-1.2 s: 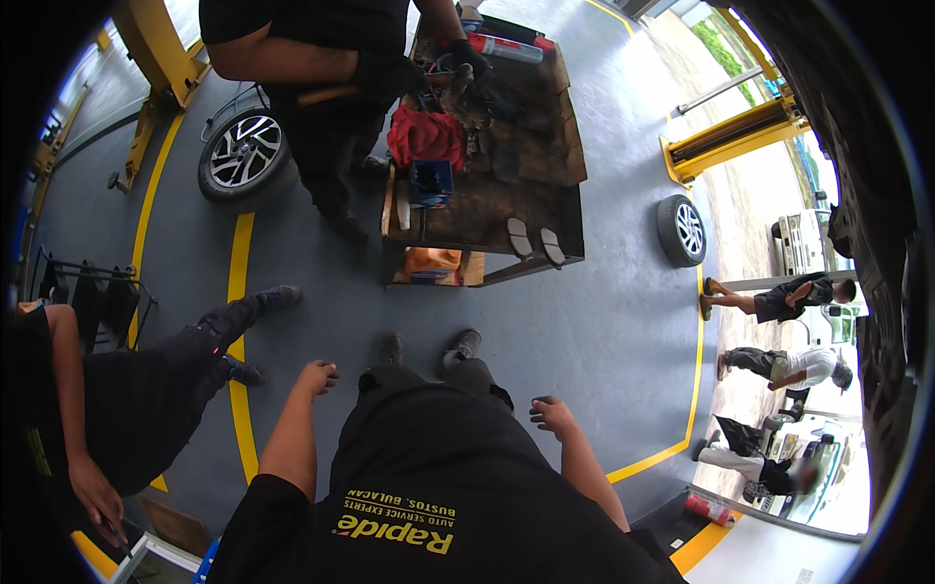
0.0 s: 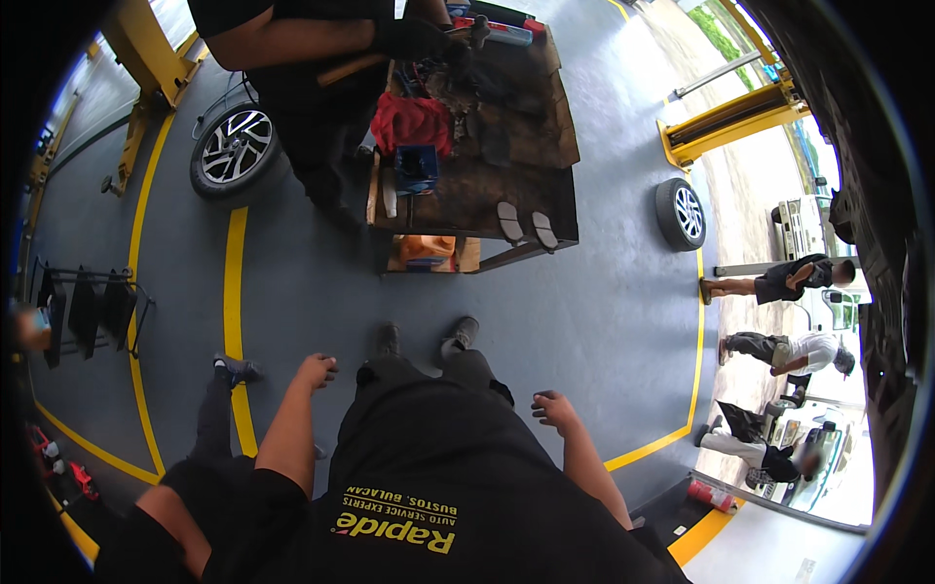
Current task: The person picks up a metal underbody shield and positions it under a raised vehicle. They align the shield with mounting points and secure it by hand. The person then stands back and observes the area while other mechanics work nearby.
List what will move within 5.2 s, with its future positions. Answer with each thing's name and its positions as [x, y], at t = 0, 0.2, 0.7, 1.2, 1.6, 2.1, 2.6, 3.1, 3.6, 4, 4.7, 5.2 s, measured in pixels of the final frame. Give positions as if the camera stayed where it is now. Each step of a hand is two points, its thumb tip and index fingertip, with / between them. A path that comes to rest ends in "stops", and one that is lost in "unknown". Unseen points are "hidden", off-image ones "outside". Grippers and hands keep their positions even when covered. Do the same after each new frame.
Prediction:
left hand: [333, 358]/[332, 359] [337, 351]/[337, 352] [334, 352]/[334, 353] [328, 355]/[329, 356] [328, 352]/[329, 354] [328, 350]/[328, 352] [323, 357]/[324, 358] [322, 365]/[322, 366] [348, 398]/[351, 399] [353, 443]/[357, 442] [346, 479]/[354, 476] [254, 447]/[263, 443]
right hand: [535, 395]/[534, 396] [535, 393]/[534, 394] [533, 388]/[532, 389] [527, 383]/[528, 383] [527, 382]/[527, 383] [528, 380]/[529, 380] [521, 377]/[522, 377] [517, 381]/[518, 381] [538, 334]/[539, 335] [464, 300]/[466, 299] [300, 296]/[306, 295] [256, 248]/[261, 251]

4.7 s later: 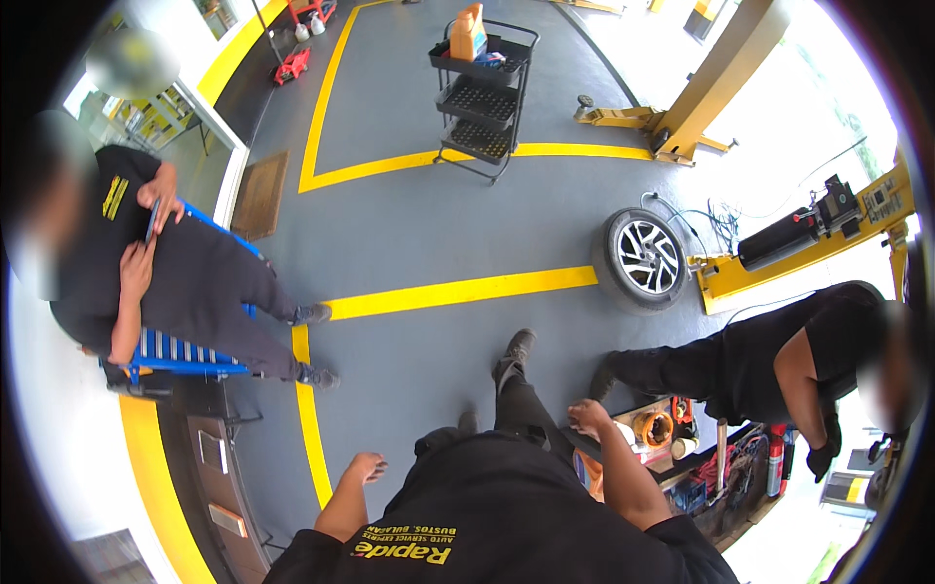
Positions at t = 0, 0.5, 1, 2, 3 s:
left hand: [383, 453]/[383, 456] [408, 364]/[410, 370] [378, 303]/[378, 308] [545, 199]/[541, 196] [620, 429]/[625, 439]
right hand: [570, 409]/[568, 411] [595, 344]/[591, 348] [546, 238]/[546, 243] [470, 409]/[462, 406] unknown

